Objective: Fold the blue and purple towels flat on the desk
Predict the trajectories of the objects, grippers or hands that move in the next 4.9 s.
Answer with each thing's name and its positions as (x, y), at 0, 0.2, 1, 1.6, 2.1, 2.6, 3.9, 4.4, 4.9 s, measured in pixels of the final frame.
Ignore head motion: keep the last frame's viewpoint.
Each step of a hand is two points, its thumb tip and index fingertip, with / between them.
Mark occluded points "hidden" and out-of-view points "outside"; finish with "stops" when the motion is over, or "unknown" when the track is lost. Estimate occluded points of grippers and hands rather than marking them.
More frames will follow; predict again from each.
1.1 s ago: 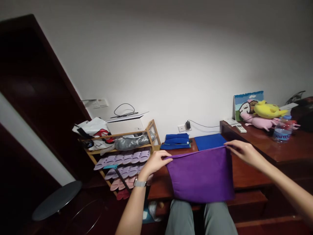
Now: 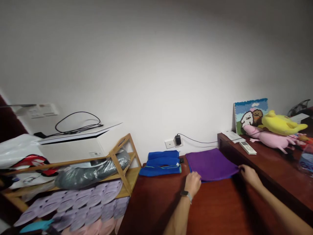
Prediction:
purple towel: (211, 165) (217, 174) stops
blue towel with green trim: (159, 171) (159, 171) (160, 173) (161, 208) (162, 224) (159, 233) outside outside (175, 201)
left hand: (199, 180)/(201, 181) (206, 197)/(209, 193) outside/(149, 223) outside/(147, 225) outside outside (48, 233)/outside (22, 226)/(25, 225) (91, 160)/(98, 161)
right hand: (242, 170)/(238, 169) (246, 188)/(242, 185) (179, 182)/(178, 175) outside/(169, 221) outside unknown

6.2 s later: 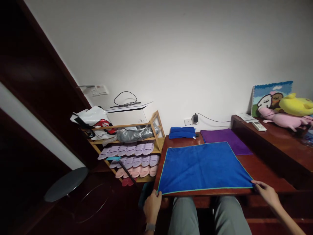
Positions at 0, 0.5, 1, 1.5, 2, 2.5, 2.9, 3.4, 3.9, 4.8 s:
left hand: (159, 192)/(159, 196) (156, 188)/(157, 194) (167, 164)/(169, 162) (174, 153)/(173, 148) (174, 153)/(173, 148) (183, 148)/(183, 145) (187, 151)/(186, 146) (173, 153)/(171, 148) (173, 152)/(170, 148) (186, 162)/(186, 157)
right hand: (255, 183)/(252, 183) (257, 182)/(255, 183) (229, 170)/(229, 170) (193, 153)/(194, 148) (217, 146)/(219, 142) (217, 146)/(219, 142) (217, 146)/(219, 142) (218, 146)/(219, 142) (197, 158)/(197, 152) (228, 160)/(229, 154)

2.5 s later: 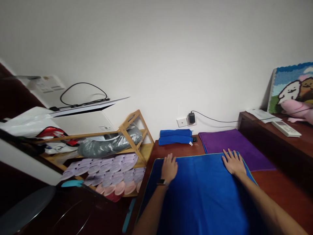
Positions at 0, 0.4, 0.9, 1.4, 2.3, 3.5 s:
left hand: (176, 163)/(176, 157) (182, 165)/(180, 158) (163, 168)/(160, 161) (162, 167)/(160, 160) (179, 188)/(179, 177) (153, 219)/(152, 201)
right hand: (223, 157)/(225, 150) (223, 157)/(225, 150) (224, 157)/(225, 150) (196, 178)/(196, 167) (242, 182)/(241, 170) (275, 197)/(270, 184)

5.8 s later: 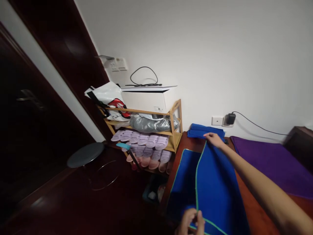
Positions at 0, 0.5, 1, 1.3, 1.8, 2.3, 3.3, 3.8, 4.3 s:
blue towel with green trim: (210, 186) (199, 188) (200, 188) (205, 197) (218, 217) outside (222, 202) (212, 187) (212, 187)
right hand: (205, 136)/(203, 137) (185, 151)/(183, 149) (191, 148)/(190, 148) (207, 151)/(206, 151) (264, 168)/(257, 162) unknown

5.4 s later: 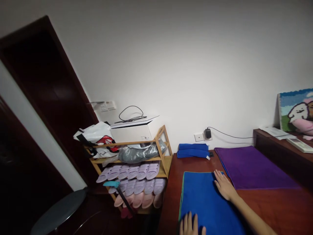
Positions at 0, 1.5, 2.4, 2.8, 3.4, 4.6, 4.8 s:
left hand: (200, 224)/(197, 208) (190, 177)/(188, 170) (191, 178)/(187, 171) (190, 177)/(186, 170) (199, 177)/(196, 170) (197, 189)/(192, 179) (189, 189)/(184, 179)

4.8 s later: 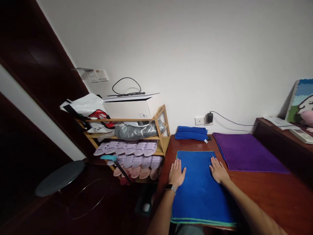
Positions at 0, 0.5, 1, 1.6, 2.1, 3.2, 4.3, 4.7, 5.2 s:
blue towel with green trim: (199, 184) (199, 184) (199, 184) (199, 184) (199, 184) (199, 184) (218, 211) outside (258, 139)
left hand: (184, 168)/(180, 159) (190, 168)/(188, 159) (188, 177)/(185, 167) (189, 178)/(186, 168) (190, 188)/(186, 177) (184, 202)/(179, 188) (176, 210)/(181, 200) (226, 152)/(219, 144) (229, 108)/(231, 109)
right hand: (210, 166)/(212, 159) (213, 177)/(214, 168) (213, 177)/(213, 167) (213, 186)/(214, 175) (213, 185)/(214, 174) (216, 194)/(216, 182) (294, 226)/(269, 207) outside (297, 105)/(291, 105)

